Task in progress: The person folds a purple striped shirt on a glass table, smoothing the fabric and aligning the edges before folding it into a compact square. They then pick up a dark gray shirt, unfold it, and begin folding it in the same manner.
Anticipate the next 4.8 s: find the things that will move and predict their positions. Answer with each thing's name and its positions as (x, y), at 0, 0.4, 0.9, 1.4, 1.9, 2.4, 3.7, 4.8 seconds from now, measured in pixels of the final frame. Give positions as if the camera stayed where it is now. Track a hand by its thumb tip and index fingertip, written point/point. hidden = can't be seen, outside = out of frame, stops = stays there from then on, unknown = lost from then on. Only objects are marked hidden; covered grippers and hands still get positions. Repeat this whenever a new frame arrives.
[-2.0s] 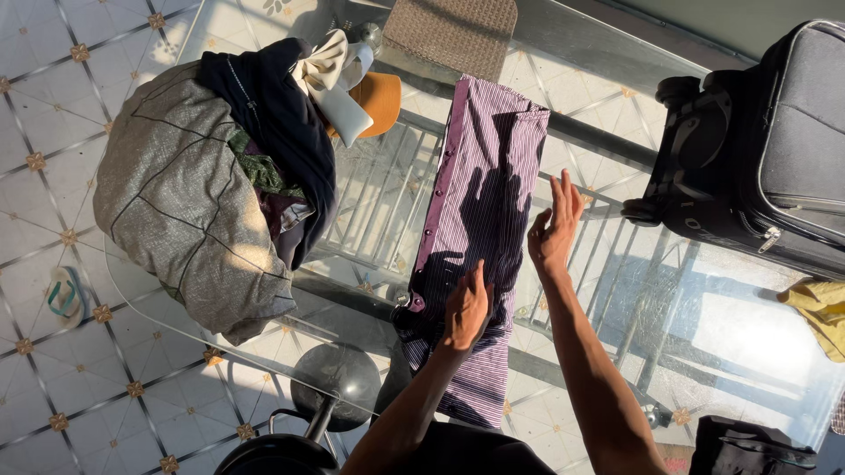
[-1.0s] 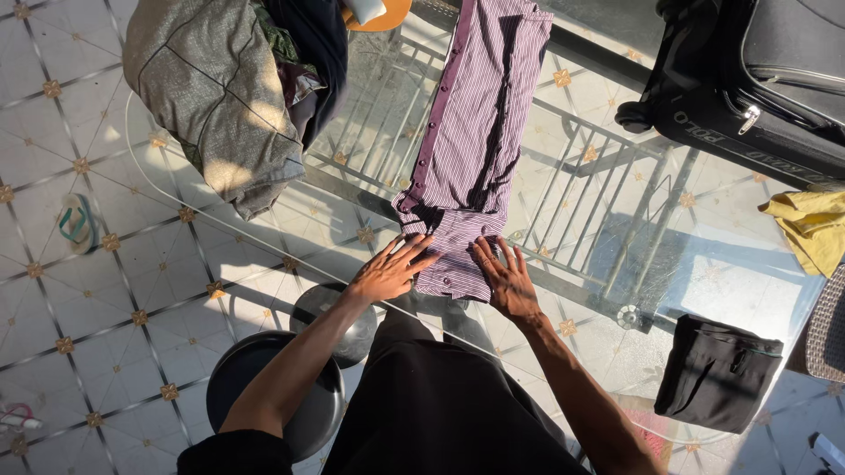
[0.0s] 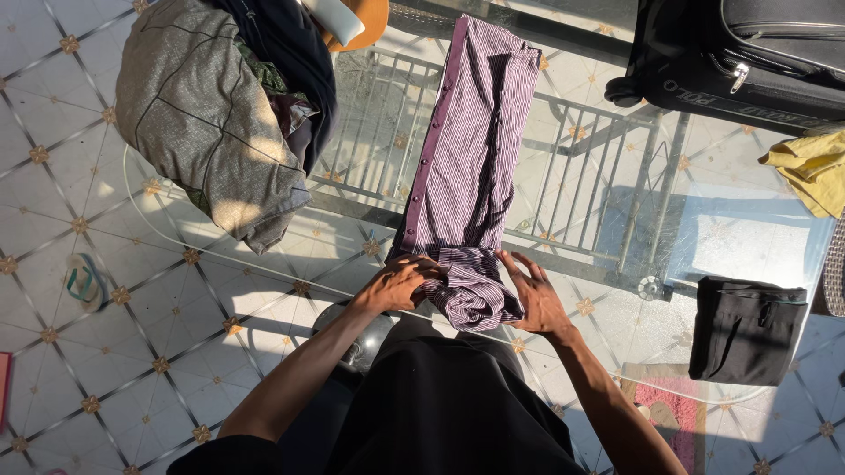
purple striped shirt: (473, 185) (473, 158) (475, 148) (478, 147) (467, 176) (459, 202) (453, 217) (454, 217)
left hand: (421, 290)/(438, 274) (440, 248)/(443, 227) (444, 197)/(426, 188) (435, 194)/(426, 189) (426, 241)/(419, 235) (423, 278)/(408, 261) (438, 125)/(420, 107) (419, 176)/(424, 171)
right hand: (493, 319)/(508, 250) (493, 263)/(503, 242) (494, 209)/(507, 202) (502, 210)/(522, 205) (497, 243)/(512, 236) (481, 272)/(495, 264) (495, 131)/(495, 122) (495, 174)/(477, 157)

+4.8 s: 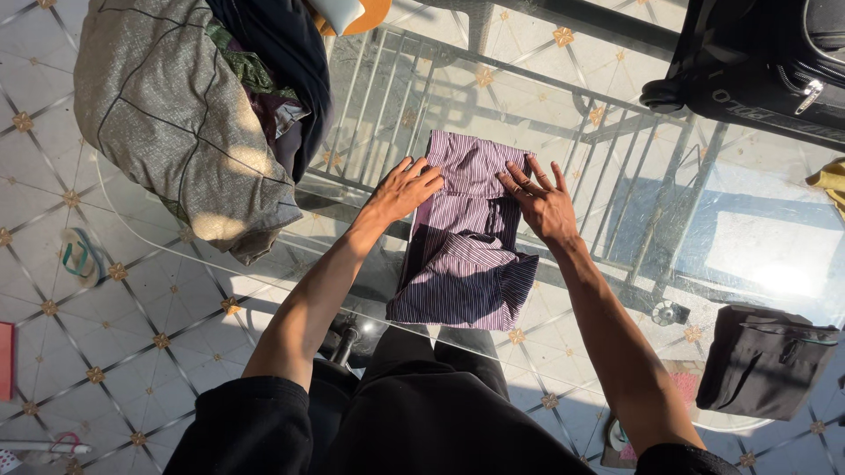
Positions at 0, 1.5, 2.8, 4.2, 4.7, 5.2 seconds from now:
purple striped shirt: (466, 232) (476, 206) (475, 197) stops
left hand: (427, 187)/(434, 183) (432, 201)/(412, 166) (414, 160)/(409, 133) (418, 169)/(408, 165) (451, 193)/(453, 169) (467, 212)/(469, 184)
right hand: (519, 194)/(499, 173) (523, 209)/(527, 195) (530, 199)/(538, 187) (523, 179)/(522, 178) (505, 203)/(511, 172) (513, 212)/(505, 180)

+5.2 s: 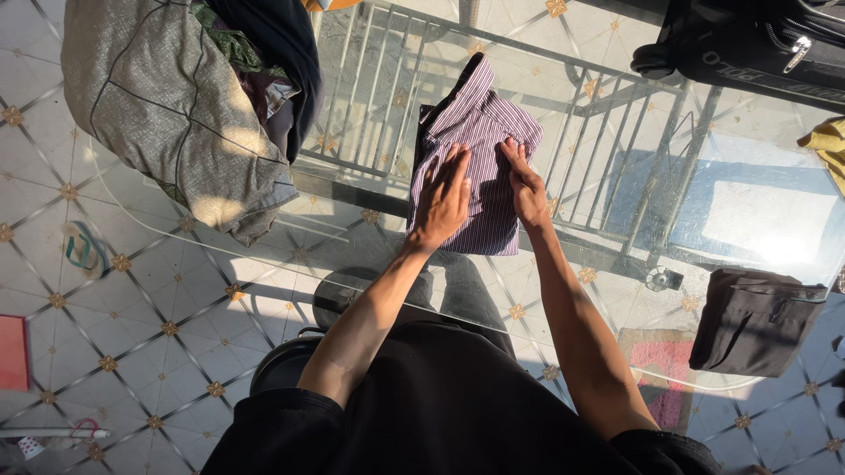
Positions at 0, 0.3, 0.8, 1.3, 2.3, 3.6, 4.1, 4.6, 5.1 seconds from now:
left hand: (469, 182)/(469, 153) (482, 200)/(485, 177) (496, 210)/(498, 183) (429, 200)/(414, 173) (482, 181)/(484, 178) (307, 301)/(294, 279) (437, 207)/(439, 191) (474, 161)/(474, 155) (477, 148)/(477, 141)
right hand: (515, 181)/(505, 147) (535, 189)/(508, 152) (535, 186)/(511, 148) (529, 177)/(515, 146) (529, 209)/(522, 171) (364, 291)/(348, 262) (494, 193)/(518, 155) (492, 190)/(508, 150) (495, 188)/(508, 149)

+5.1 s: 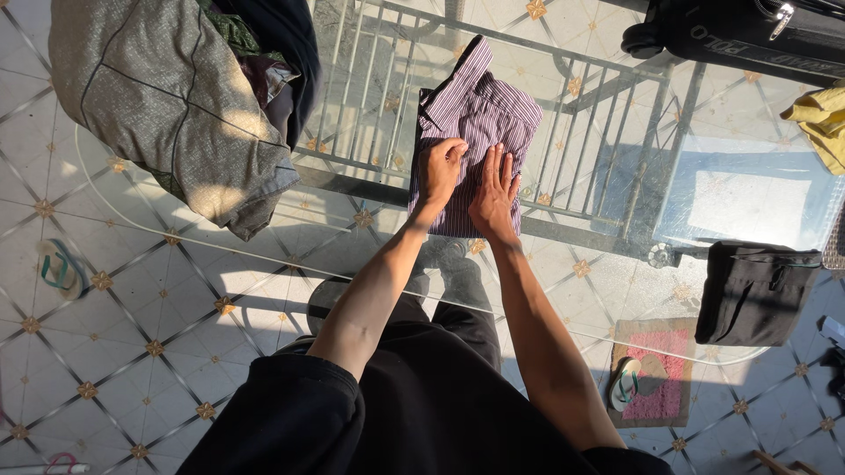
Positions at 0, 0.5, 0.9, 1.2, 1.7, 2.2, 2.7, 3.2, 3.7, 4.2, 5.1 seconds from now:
purple striped shirt: (475, 145) (475, 145) (475, 145) (475, 145) (475, 145) (475, 145) (486, 152) (637, 227) (660, 252) (659, 256) (784, 187)
left hand: (465, 147)/(464, 141) (454, 151)/(454, 149) (466, 163)/(464, 161) (466, 160)/(463, 161) (375, 214)/(378, 211) (396, 204)/(388, 196) (457, 137)/(413, 128) (592, 209)/(559, 178) (619, 251)/(575, 222) (612, 258)/(577, 235) (711, 181)/(655, 151)
right hand: (483, 185)/(494, 148) (486, 184)/(496, 147) (486, 184)/(497, 147) (485, 186)/(496, 146) (487, 190)/(499, 147) (535, 155)/(565, 153) (527, 145)/(527, 145) (703, 230)/(698, 225) (696, 281)/(697, 274) (703, 289)/(708, 283) (833, 208)/(823, 193)

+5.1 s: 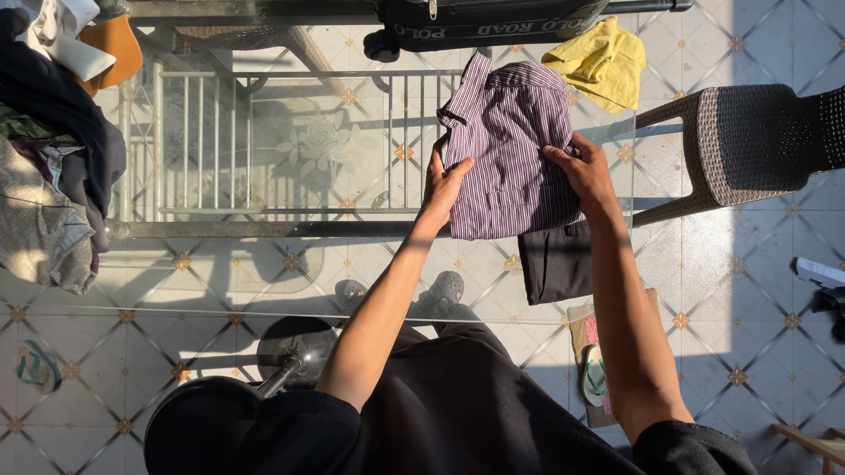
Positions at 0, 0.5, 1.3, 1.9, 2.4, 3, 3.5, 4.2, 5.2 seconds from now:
purple striped shirt: (511, 149) (535, 123) (536, 137) stops
left hand: (470, 164)/(432, 152) (492, 151)/(467, 134) (486, 174)/(492, 133) (493, 195)/(472, 144) (483, 200)/(460, 155) (413, 249)/(403, 223) (288, 300)/(296, 298) (231, 310)/(237, 305) (101, 255)/(96, 241)
right hand: (546, 155)/(550, 143) (575, 140)/(584, 121) (523, 156)/(532, 132) (534, 165)/(538, 131) (509, 167)/(496, 154) (489, 154)/(477, 150) (342, 280)/(337, 283) (276, 268)/(278, 275) (213, 226)/(216, 234)

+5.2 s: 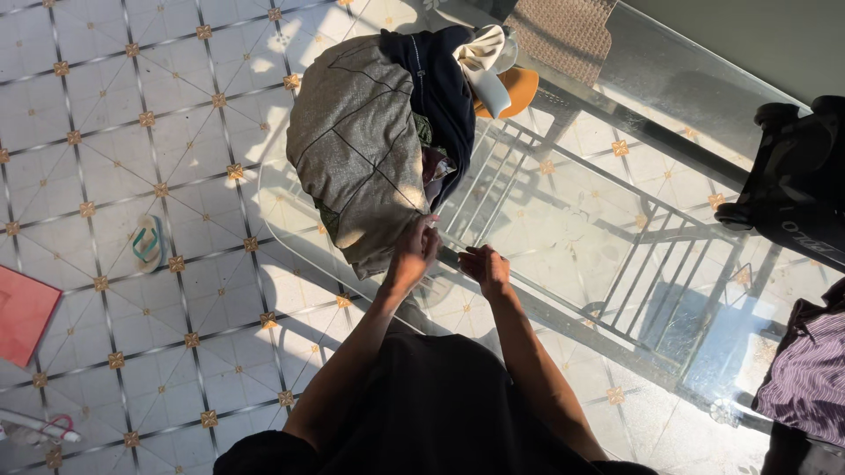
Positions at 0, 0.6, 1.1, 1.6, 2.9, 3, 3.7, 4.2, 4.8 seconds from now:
dark navy-gray garment: (442, 99) (449, 98) (457, 119) (552, 129) (550, 243) (557, 251) (591, 251) (580, 234) (559, 263)
left hand: (438, 236)/(437, 219) (442, 210)/(395, 147) (422, 202)/(375, 152) (431, 216)/(396, 169) (546, 263)/(547, 250) (566, 273)/(560, 241) (581, 270)/(576, 237) (538, 221)/(540, 230) (582, 265)/(576, 248)
right hand: (484, 245)/(469, 248) (460, 169)/(461, 150) (496, 161)/(496, 163) (618, 150)/(623, 160) (580, 267)/(587, 243) (602, 257)/(592, 253) (606, 277)/(599, 280) (635, 275)/(620, 249) (579, 275)/(578, 290)

